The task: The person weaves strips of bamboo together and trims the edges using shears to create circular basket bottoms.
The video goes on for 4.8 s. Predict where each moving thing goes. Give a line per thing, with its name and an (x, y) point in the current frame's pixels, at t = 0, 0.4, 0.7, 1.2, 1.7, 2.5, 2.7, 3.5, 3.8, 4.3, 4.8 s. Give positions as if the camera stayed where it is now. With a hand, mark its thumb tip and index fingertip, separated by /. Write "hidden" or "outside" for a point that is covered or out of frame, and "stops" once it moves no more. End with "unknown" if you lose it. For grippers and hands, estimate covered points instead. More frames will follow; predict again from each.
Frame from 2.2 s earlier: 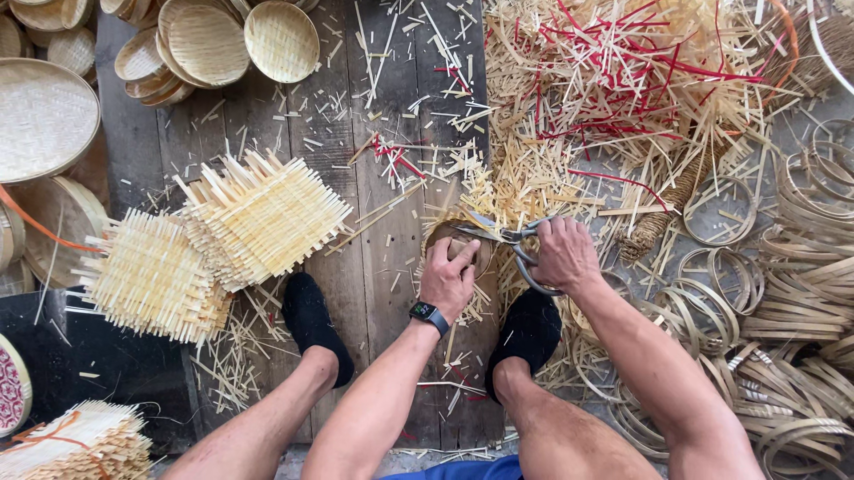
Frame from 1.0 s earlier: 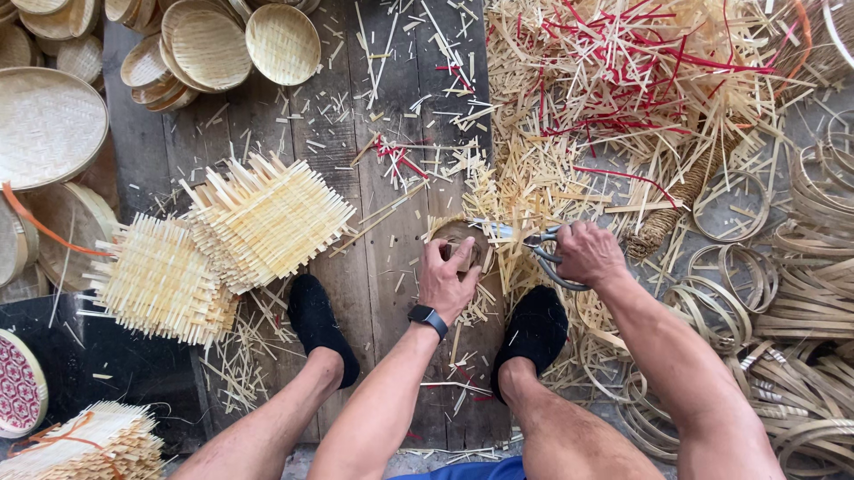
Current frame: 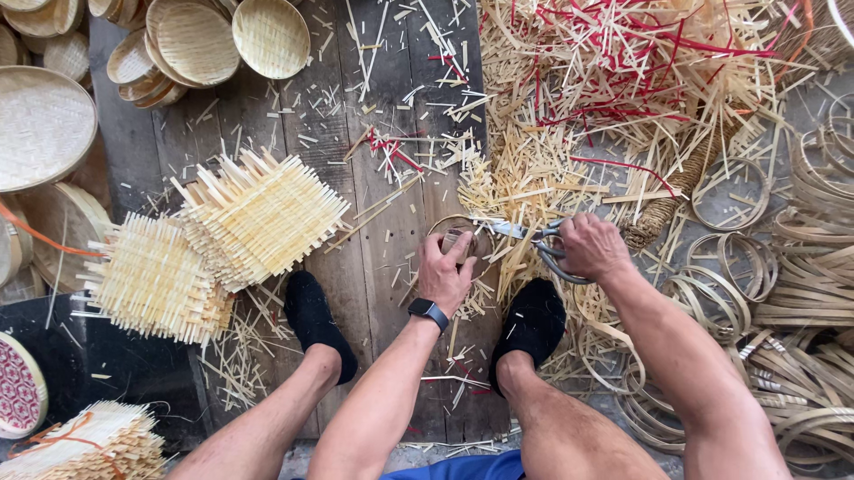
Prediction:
metal shears: (532, 233) (533, 233) (514, 237) (594, 232) (608, 209) (578, 194) stops
round wooden mold with block handle: (458, 245) (460, 250) (460, 253) (454, 242) (457, 239) (468, 253) (468, 253) (468, 253) (475, 263) (478, 272) (483, 266)
small round woven bamboo tray: (458, 245) (460, 250) (460, 253) (454, 242) (457, 239) (469, 249) (470, 250) (466, 254) (460, 259) (463, 266) (460, 259)
bunch of bamboo scraps: (528, 180) (528, 180) (528, 180) (528, 180) (552, 157) hidden hidden hidden hidden hidden hidden
left hand: (471, 263)/(468, 234) (459, 265)/(476, 248) (456, 266)/(477, 256) (462, 258)/(463, 234) (468, 263)/(463, 222) (468, 220)/(467, 215) (468, 219)/(465, 216) (446, 257)/(450, 257) (441, 249)/(450, 241) (455, 241)/(458, 237) (444, 228)/(454, 232)
right hand: (552, 243)/(572, 231) (555, 243)/(573, 237) (534, 254)/(560, 233) (589, 256)/(612, 255) (592, 225)/(616, 221) (496, 245)/(498, 242) (498, 241)/(500, 243) (495, 263)/(499, 271) (465, 274)/(490, 252) (471, 268)/(479, 267) (497, 258)/(492, 264)

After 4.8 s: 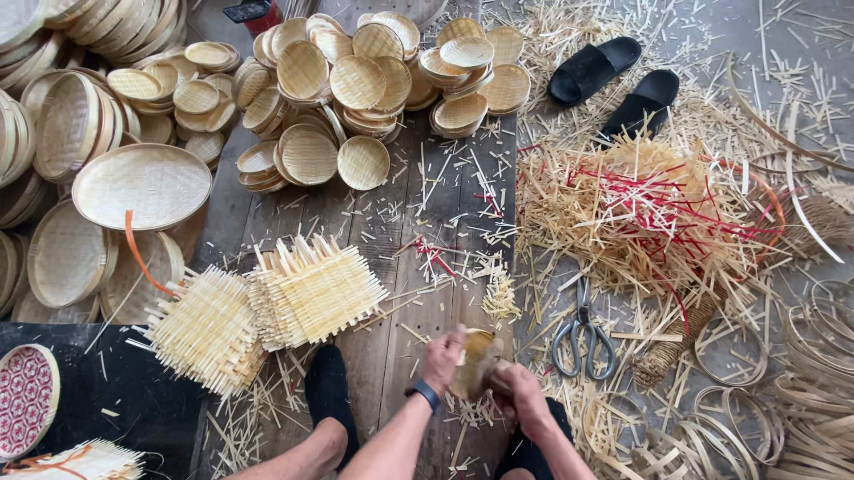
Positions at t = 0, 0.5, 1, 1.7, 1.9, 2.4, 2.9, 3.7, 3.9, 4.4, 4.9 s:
round wooden mold with block handle: (491, 373) (511, 374) (466, 360) (456, 354) hidden hidden hidden hidden hidden hidden hidden
small round woven bamboo tray: (471, 363) (375, 122) (386, 95) stops
woven bamboo mat: (324, 292) (324, 292) (324, 292) (329, 275) (465, 346) (462, 347) (474, 338) (479, 344) stops
thin bamboo ring: hidden hidden hidden hidden hidden hidden hidden (721, 404) (702, 395) (535, 384) (503, 469)
woven bamboo mat: hidden hidden hidden (305, 294) (364, 285) stops
left hand: (461, 330)/(468, 337) (405, 254)/(414, 254) (430, 344)/(425, 326) (337, 306)/(345, 291) (430, 378)/(446, 366) (434, 349)/(429, 339) (444, 344)/(436, 333) (410, 317)/(385, 299) (411, 315)/(389, 297) (507, 332)/(518, 337) (474, 347)/(472, 406)
right hand: (505, 367)/(499, 373) (529, 365)/(510, 373) (488, 360)/(481, 364) (509, 351)/(495, 355) (509, 347)/(496, 349) (485, 348)/(489, 343) (632, 336)/(638, 335) (709, 394)/(711, 395) (686, 413)/(686, 414) (551, 450)/(555, 424) (492, 422)/(484, 407)

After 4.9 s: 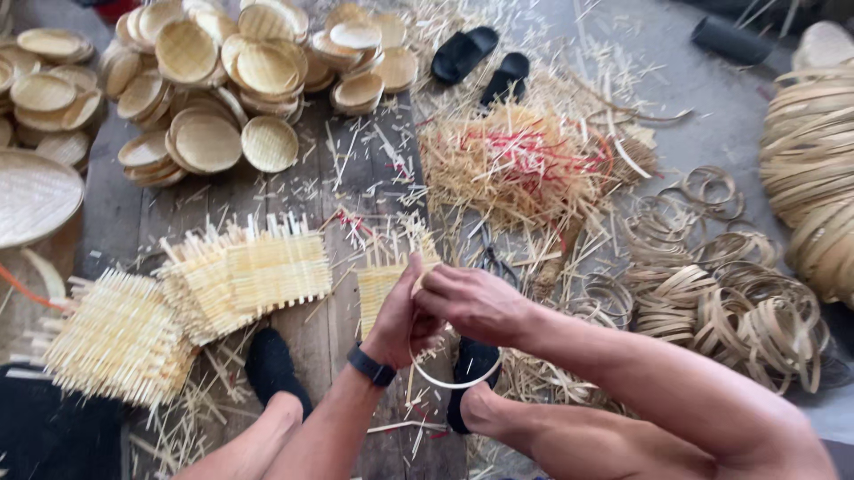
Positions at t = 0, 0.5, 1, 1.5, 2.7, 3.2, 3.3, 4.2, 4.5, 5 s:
woven bamboo mat: (391, 291) (391, 291) (391, 291) (391, 291) (391, 291) (391, 291) (391, 291) (410, 273) (412, 280) (407, 294)
thin bamboo ring: (455, 341) (454, 343) (421, 292) (415, 295) (401, 283) (403, 288) (404, 289) (410, 282) (413, 287) (408, 299)
left hand: (408, 255)/(418, 303) (390, 265)/(409, 308) (376, 256)/(386, 271) (385, 260)/(384, 278) (372, 283)/(366, 281) (375, 288)/(369, 286) (375, 289)/(370, 287) (400, 263)/(397, 255) (406, 258)/(404, 255) (399, 267)/(400, 271)
right hand: (438, 307)/(429, 295) (420, 304)/(421, 296) (448, 241)/(446, 265) (431, 246)/(449, 271) (428, 274)/(432, 269) (428, 277)/(433, 272) (429, 279)/(434, 273) (409, 300)/(411, 321) (407, 316)/(405, 325) (416, 265)/(427, 274)

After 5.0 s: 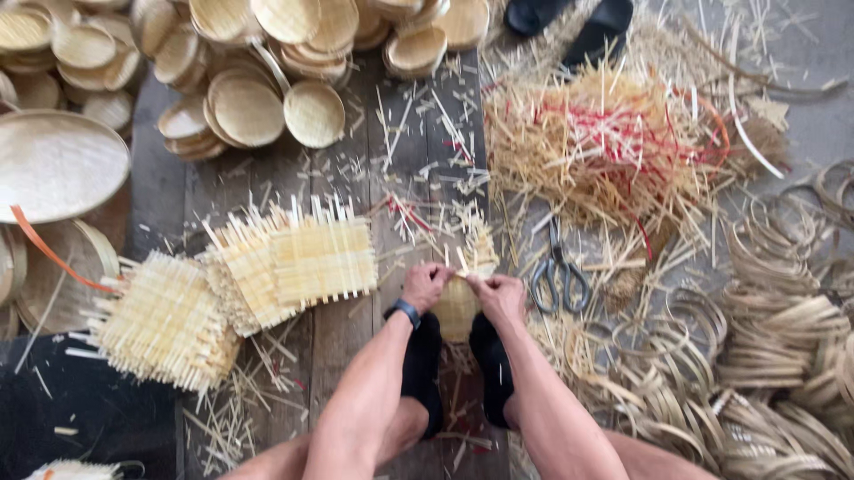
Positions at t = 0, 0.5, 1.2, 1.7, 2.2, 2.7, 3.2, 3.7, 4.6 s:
metal shears: (558, 268) (558, 268) (558, 268) (541, 256) (535, 292) (506, 302) (513, 292) stops
woven bamboo mat: (456, 304) (453, 304) (445, 299) (450, 293) (446, 280) (456, 288) stops
left hand: (449, 268)/(450, 272) (439, 273)/(431, 277) (426, 287)/(422, 277) (458, 341)/(466, 321) (445, 299)/(450, 268) (463, 305)/(455, 276) (455, 307)/(455, 273) (462, 306)/(455, 276) (454, 310)/(453, 278)
right hand: (470, 275)/(480, 284) (469, 277)/(477, 291) (575, 248)/(593, 250) (533, 290)/(554, 275) (532, 317)/(540, 312) (514, 321)/(534, 309) (530, 301)/(542, 297) (536, 295)/(547, 290) (529, 294)/(543, 287)

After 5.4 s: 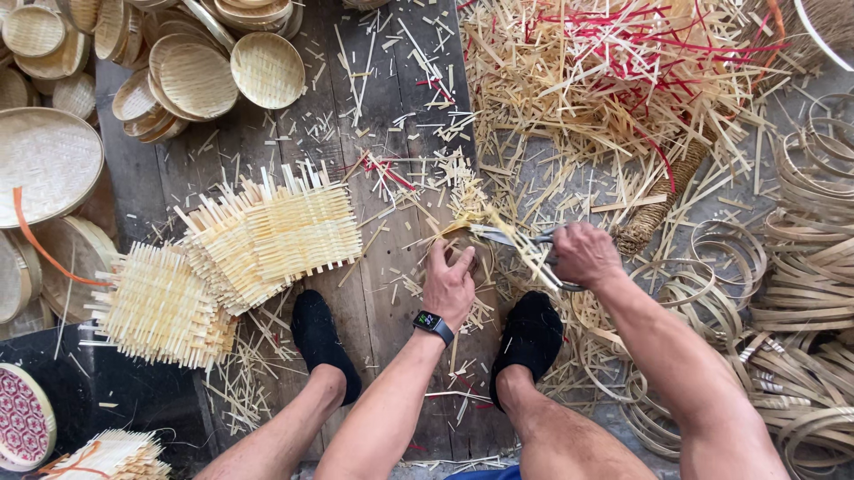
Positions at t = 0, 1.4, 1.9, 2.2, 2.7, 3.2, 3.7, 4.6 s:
metal shears: (526, 241) (531, 245) (532, 251) (570, 212) (560, 215) stops
round wooden mold with block handle: (459, 255) (462, 261) (461, 261) (471, 267) (473, 279) (473, 279) (473, 279) (474, 295)
woven bamboo mat: (459, 251) (463, 260) (463, 259) (474, 265) (476, 276) (474, 280) (468, 273) (467, 287)
left hand: (467, 274)/(468, 246) (470, 280)/(473, 254) (463, 278)/(476, 263) (482, 280)/(471, 252) (458, 262)/(455, 253) (452, 259)/(447, 254) (447, 295)/(454, 288) (454, 268)/(457, 263)
right hand: (560, 248)/(569, 242) (538, 262)/(568, 240) (562, 259)/(572, 259) (564, 244)/(596, 230) (500, 261)/(500, 258) (498, 263)/(501, 262) (493, 283)/(495, 288) (459, 304)/(477, 273)

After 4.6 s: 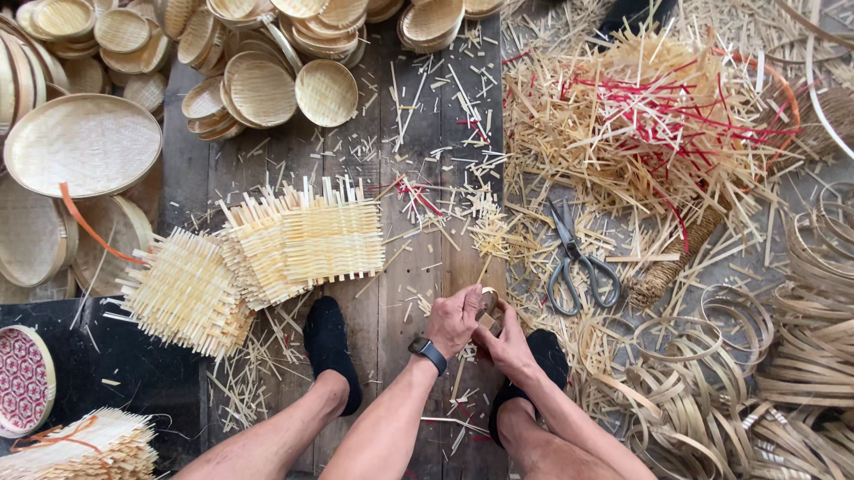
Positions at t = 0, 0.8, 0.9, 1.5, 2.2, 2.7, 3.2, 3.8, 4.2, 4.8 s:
round wooden mold with block handle: (488, 320) (499, 321) (484, 318) (467, 303) hidden hidden hidden hidden hidden hidden
woven bamboo mat: (484, 309) (320, 9) (320, 9) (320, 9) hidden hidden hidden hidden hidden hidden
woven bamboo mat: (334, 239) (334, 239) (334, 239) (333, 238) (463, 295) (465, 295) (478, 291) stops
thin bamboo ring: hidden hidden hidden hidden hidden hidden hidden (622, 247) (520, 334) (473, 353)
left hand: (474, 289)/(476, 286) (457, 285)/(460, 291) (467, 299)/(470, 302) (349, 271)/(346, 258) (468, 345)/(475, 333) (437, 298)/(430, 287) (425, 282)/(406, 270) (486, 279)/(496, 275) (474, 281)/(483, 300) (438, 290)/(429, 317)
right hand: (473, 325)/(493, 300) (520, 320)/(516, 292) (516, 309)/(499, 295) (488, 308)/(484, 316) (512, 294)/(511, 285) (502, 298)/(509, 286) (627, 308)/(630, 300) (598, 300)/(604, 296) (573, 319)/(568, 318) (499, 303)/(523, 343)

